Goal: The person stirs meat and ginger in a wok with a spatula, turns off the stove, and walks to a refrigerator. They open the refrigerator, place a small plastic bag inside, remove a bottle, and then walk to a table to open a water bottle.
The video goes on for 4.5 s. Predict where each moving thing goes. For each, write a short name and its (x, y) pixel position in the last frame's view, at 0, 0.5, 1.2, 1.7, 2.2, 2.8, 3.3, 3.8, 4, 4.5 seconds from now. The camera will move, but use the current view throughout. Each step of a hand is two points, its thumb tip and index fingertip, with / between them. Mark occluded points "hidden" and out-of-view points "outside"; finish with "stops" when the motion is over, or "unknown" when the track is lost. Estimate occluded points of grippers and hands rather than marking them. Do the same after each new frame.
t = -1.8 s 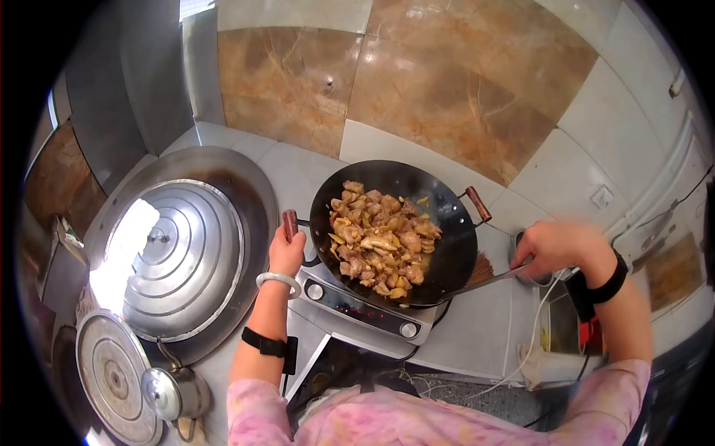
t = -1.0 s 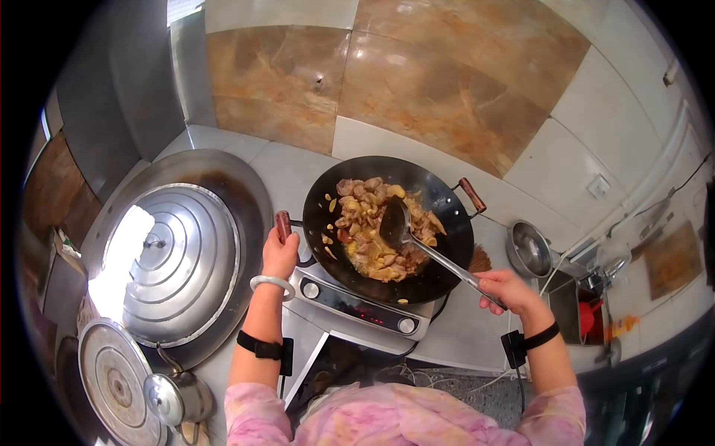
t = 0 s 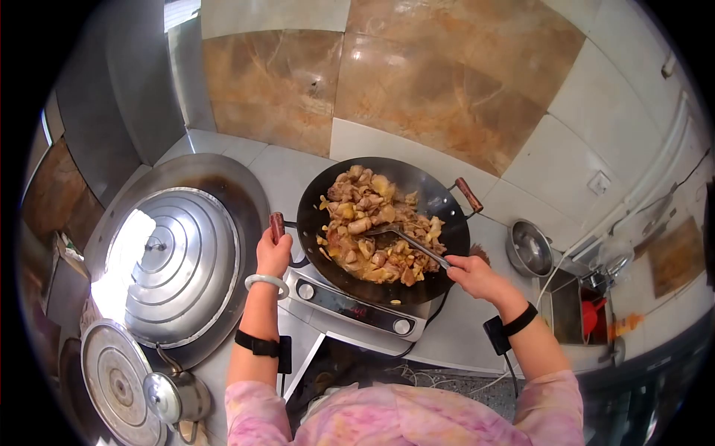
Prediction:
metal spatula: (409, 239) (410, 251) (406, 245) (398, 242) (410, 231) (418, 238) (418, 238) (408, 248) (422, 250) (413, 248)
right hand: (450, 269)/(445, 262) (473, 286)/(464, 269) (454, 281)/(448, 269) (444, 279)/(438, 265) (462, 269)/(454, 255) (477, 275)/(469, 261) (469, 270)/(460, 258) (449, 281)/(441, 266) (477, 285)/(467, 272) (457, 279)/(448, 270)

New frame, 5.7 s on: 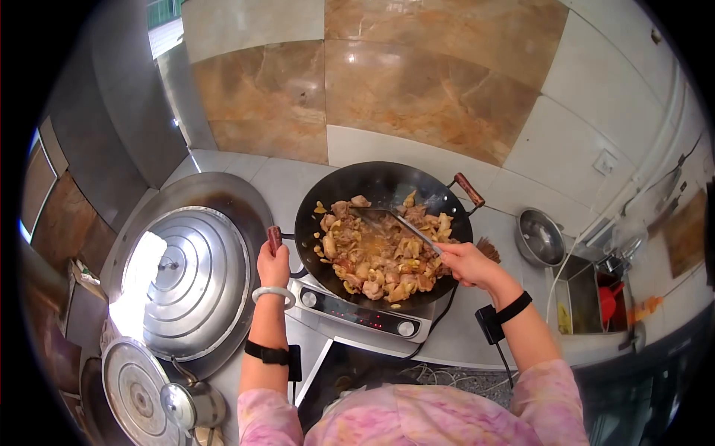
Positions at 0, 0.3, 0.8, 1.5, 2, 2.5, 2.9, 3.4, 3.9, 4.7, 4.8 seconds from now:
metal spatula: (404, 222) (428, 214) (459, 241) (449, 253) (456, 252) stops
left hand: (281, 243)/(278, 240) (282, 241)/(277, 238) (284, 246)/(281, 245) (283, 249)/(273, 238) (275, 319)/(277, 320) (313, 303)/(306, 294) (315, 301)/(305, 296) (316, 300)/(304, 298) (315, 298)/(303, 299) (319, 314)/(308, 311) (327, 331)/(317, 326)
right hand: (441, 253)/(433, 245) (478, 249)/(465, 238) (515, 277)/(505, 264) (499, 293)/(490, 280) (494, 309)/(492, 286) (484, 315)/(482, 299) stops

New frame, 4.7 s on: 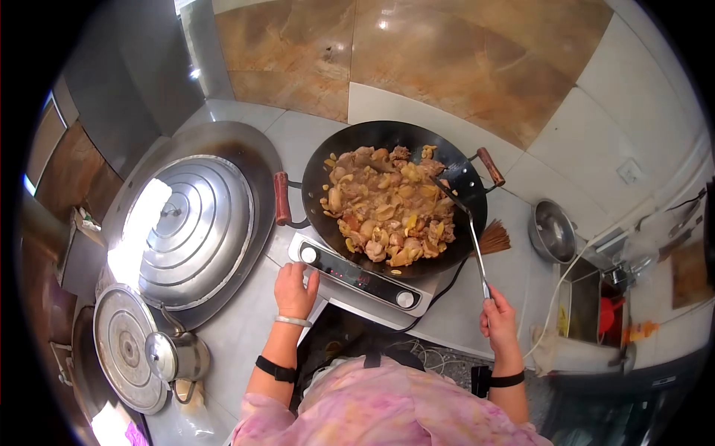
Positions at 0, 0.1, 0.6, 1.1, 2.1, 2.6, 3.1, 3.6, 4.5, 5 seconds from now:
metal spatula: (471, 226) (472, 227) (468, 225) (457, 223) (457, 207) (432, 186) (466, 170) (451, 177) (451, 192) (460, 255)
left hand: (317, 271)/(306, 267) (322, 290)/(313, 284) (320, 362)/(316, 362) (310, 372)/(304, 373) (305, 389)/(300, 390) (297, 387)/(293, 388) (294, 385)/(291, 386) (292, 387)/(291, 389) (302, 380)/(298, 379) unknown
right hand: (486, 297)/(486, 283) (486, 297)/(486, 283) (484, 299)/(486, 280) (486, 276)/(481, 252) (494, 252)/(487, 236) (479, 221)/(464, 208) (516, 220)/(507, 208) (492, 222)/(483, 207) (484, 234)/(478, 208) (580, 237)/(572, 232)

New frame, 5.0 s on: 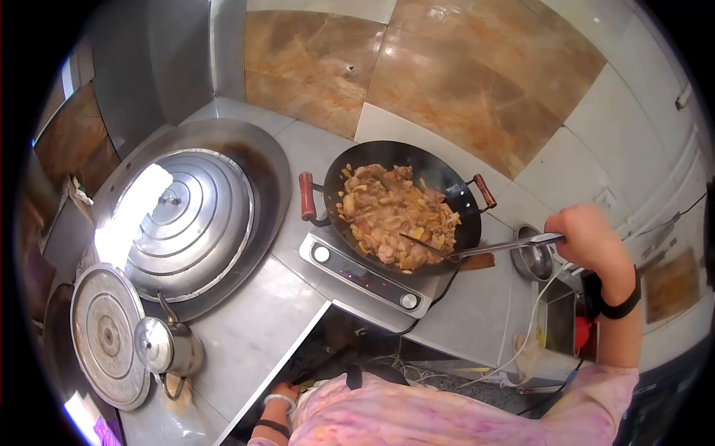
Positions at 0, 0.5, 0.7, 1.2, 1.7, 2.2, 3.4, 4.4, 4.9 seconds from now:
metal spatula: (475, 251) (413, 227) (421, 220) (437, 234) (388, 202) (453, 214) (488, 239) (435, 215) (498, 233)
right hand: (565, 236)/(560, 233) (456, 222)/(455, 222) (482, 214)/(480, 208) (510, 227)/(513, 220) (417, 225)/(412, 213) (503, 247)/(495, 235) (536, 274)/(531, 256) (462, 255)/(465, 264) (538, 271)/(532, 254)

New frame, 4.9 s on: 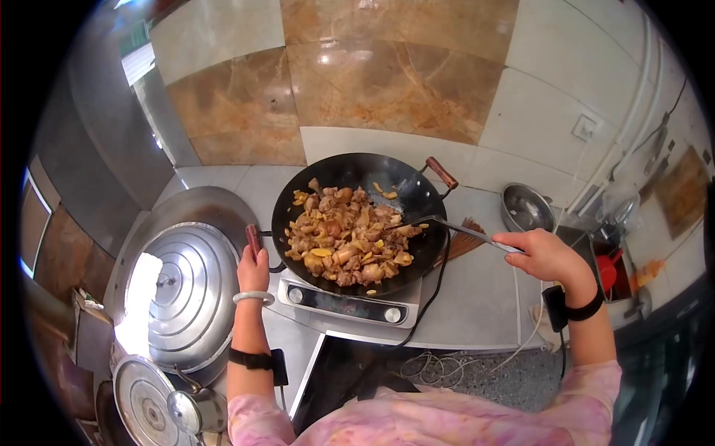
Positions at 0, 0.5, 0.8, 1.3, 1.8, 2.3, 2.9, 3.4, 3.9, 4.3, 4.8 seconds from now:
metal spatula: (449, 225) (412, 237) (427, 227) (385, 205) (398, 222) (409, 210) (400, 207) (408, 200) (400, 211) (411, 233) (384, 236)
left hand: (263, 246)/(256, 244) (263, 248)/(259, 247) (264, 251)/(259, 248) (264, 262)/(249, 243) stops
right hand: (509, 254)/(499, 235) (459, 266)/(446, 255) (482, 254)/(467, 244) (446, 237)/(430, 225) (437, 255)/(424, 238) (450, 240)/(440, 229) (451, 241)/(438, 225) (455, 233)/(445, 220) (443, 247)/(434, 232) (487, 271)/(471, 252) (436, 277)/(423, 259)

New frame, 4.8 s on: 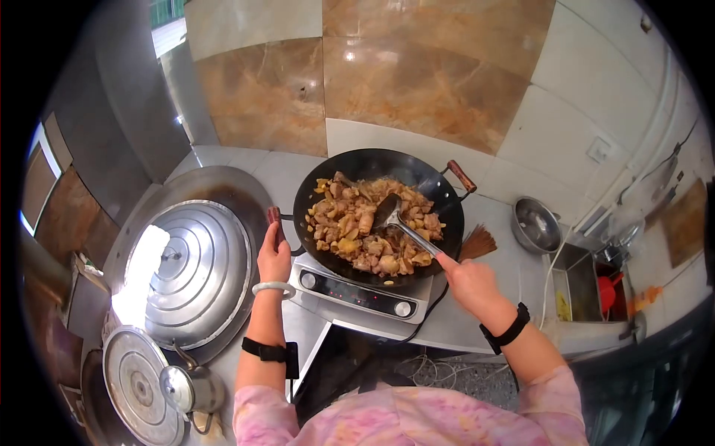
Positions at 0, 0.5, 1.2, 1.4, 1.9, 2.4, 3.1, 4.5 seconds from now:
metal spatula: (406, 229) (409, 238) (416, 230) (405, 237) (416, 227) (419, 221) (420, 199) (416, 224)
left hand: (282, 240)/(275, 222) (282, 239)/(275, 219) (282, 238)/(275, 220) (282, 239)/(274, 219) (313, 332)/(316, 325) (313, 411)/(312, 412) (316, 413)/(315, 415) (326, 411)/(325, 414)
right hand: (451, 272)/(441, 255) (459, 275)/(448, 259) (464, 263)/(455, 247) (447, 272)/(441, 259) (460, 263)/(453, 247) (455, 257)/(445, 243) (466, 241)/(454, 228) (457, 261)/(451, 239)

